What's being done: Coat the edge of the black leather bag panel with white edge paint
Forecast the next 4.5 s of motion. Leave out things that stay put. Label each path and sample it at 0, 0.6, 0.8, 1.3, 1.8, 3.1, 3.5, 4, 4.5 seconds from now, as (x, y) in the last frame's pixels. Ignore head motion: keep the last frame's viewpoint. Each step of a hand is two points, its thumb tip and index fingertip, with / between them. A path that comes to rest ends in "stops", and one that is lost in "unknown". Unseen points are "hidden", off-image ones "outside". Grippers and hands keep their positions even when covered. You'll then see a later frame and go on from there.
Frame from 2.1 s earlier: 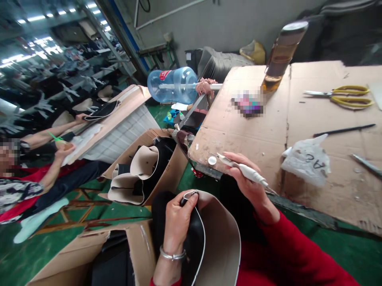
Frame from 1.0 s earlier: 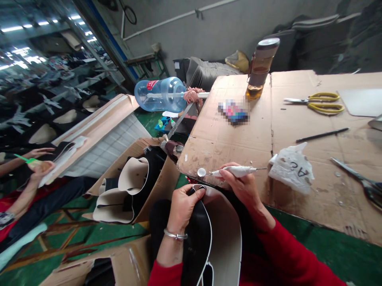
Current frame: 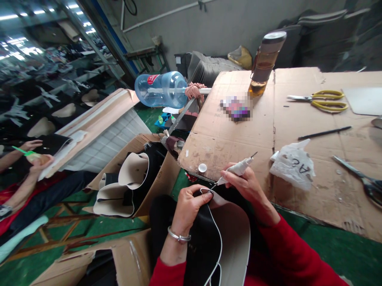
black leather bag with cream lining: (220, 240) (207, 238) (206, 240) (211, 238) (213, 238) (206, 248) (190, 265) outside (168, 284)
white edge paint applicator: (236, 170) (233, 169) (230, 173) (240, 168) (237, 171) (250, 169) (250, 168) (251, 170) (249, 171)
left hand: (213, 194)/(212, 196) (195, 188)/(193, 187) (194, 188)/(192, 186) (201, 187)/(199, 183) (205, 188)/(202, 179) (189, 193)/(183, 186) (164, 200)/(156, 194) (129, 218)/(118, 217) (121, 230)/(116, 219)
right hand: (221, 172)/(227, 185) (218, 169)/(217, 167) (214, 173)/(215, 171) (223, 167)/(222, 171) (221, 172)/(221, 176) (233, 162)/(230, 156) (236, 164)/(234, 153) (237, 165)/(234, 153) (232, 165)/(232, 157)

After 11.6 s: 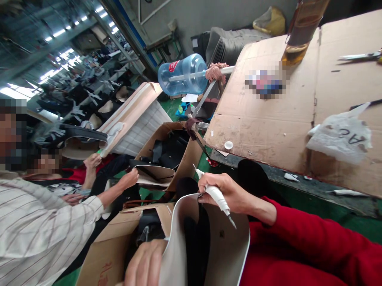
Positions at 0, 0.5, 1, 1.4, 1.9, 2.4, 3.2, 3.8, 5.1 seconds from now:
black leather bag with cream lining: (203, 242) (205, 236) (208, 234) (208, 229) (209, 229) (216, 210) (237, 191) (244, 193) (250, 199)
white edge paint applicator: (216, 195) (212, 191) (209, 190) (211, 181) (212, 181) (245, 165) (258, 144) (270, 140) (266, 143)
right hand: (198, 201)/(205, 196) (197, 194)/(201, 190) (196, 191)/(199, 185) (196, 184)/(201, 178) (198, 185)/(204, 177) (224, 162)/(219, 152) (241, 145)/(242, 144) (252, 142)/(250, 146) (251, 143)/(255, 155)

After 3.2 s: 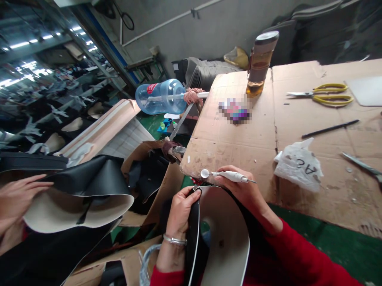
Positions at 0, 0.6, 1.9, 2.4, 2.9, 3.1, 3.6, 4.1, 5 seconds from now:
black leather bag with cream lining: (215, 237) (222, 239) (228, 249) (215, 245) (216, 246) (217, 248) (220, 245) (221, 245) (222, 252)
white edge paint applicator: (232, 176) (242, 173) (239, 176) (236, 176) (235, 174) (239, 175) (240, 177) (239, 178) (251, 178)
left hand: (204, 191)/(201, 191) (212, 197)/(211, 195) (217, 206)/(215, 207) (202, 198)/(201, 195) (201, 198)/(196, 190) (203, 198)/(198, 191) (206, 197)/(201, 188) (205, 194)/(199, 188) (202, 198)/(192, 194)
right hand: (217, 178)/(218, 176) (226, 176)/(225, 179) (225, 177)/(231, 188) (219, 177)/(218, 174) (218, 176)/(218, 174) (222, 177)/(221, 177) (223, 182)/(224, 184) (221, 186)/(221, 185) (233, 176)/(226, 169)

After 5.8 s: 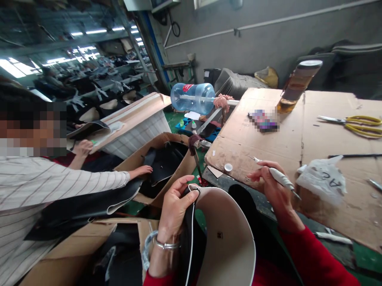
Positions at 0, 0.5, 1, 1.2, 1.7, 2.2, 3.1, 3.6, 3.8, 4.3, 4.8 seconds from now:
black leather bag with cream lining: (218, 237) (188, 230) (159, 224) (168, 222) (172, 234) (177, 240) (178, 226) (171, 238) (158, 249) (178, 255) (177, 253)
white edge paint applicator: (279, 176) (274, 180) (225, 203) (210, 202) (203, 221) (204, 224) (219, 222) (226, 193) (217, 174) (205, 189) (206, 189)
right hand: (262, 167)/(258, 164) (255, 169)/(256, 166) (211, 205)/(208, 195) (199, 209)/(198, 199) (199, 226)/(195, 219) (201, 226)/(196, 222) (212, 226)/(206, 225) (212, 199)/(214, 190) (201, 182)/(209, 168) (192, 199)/(196, 189) (191, 199)/(196, 189)

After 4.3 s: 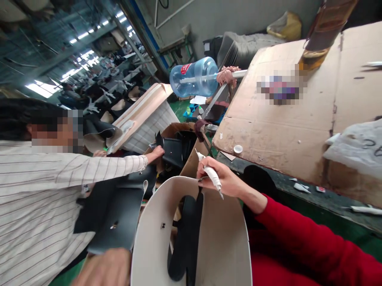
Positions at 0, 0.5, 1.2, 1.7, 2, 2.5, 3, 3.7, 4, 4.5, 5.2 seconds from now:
black leather bag with cream lining: (191, 234) (187, 234) (216, 231) (228, 225) (231, 211) (247, 206) (249, 201) (253, 204) (254, 205) (256, 205) (247, 203)
white edge paint applicator: (211, 174) (210, 174) (213, 180) (224, 178) (254, 169) (273, 150) (277, 147) (281, 148) (279, 150) (276, 150) (271, 152)
left hand: (136, 188)/(143, 180) (177, 192)/(190, 181) (209, 194)/(208, 185) (213, 183)/(214, 180) (221, 180)/(221, 177) (238, 172)/(236, 174) (242, 168)/(239, 168) (246, 168)/(244, 167) (246, 169)/(245, 169) (250, 172)/(249, 176) (236, 166)/(231, 162)
right hand: (199, 185)/(202, 175) (196, 185)/(201, 175) (201, 186)/(204, 179) (212, 180)/(211, 176) (236, 168)/(232, 154) (252, 149)/(253, 147) (257, 145)/(255, 145) (264, 149)/(263, 159) (261, 151)/(262, 161) (260, 151)/(262, 164) (252, 153)/(251, 148)

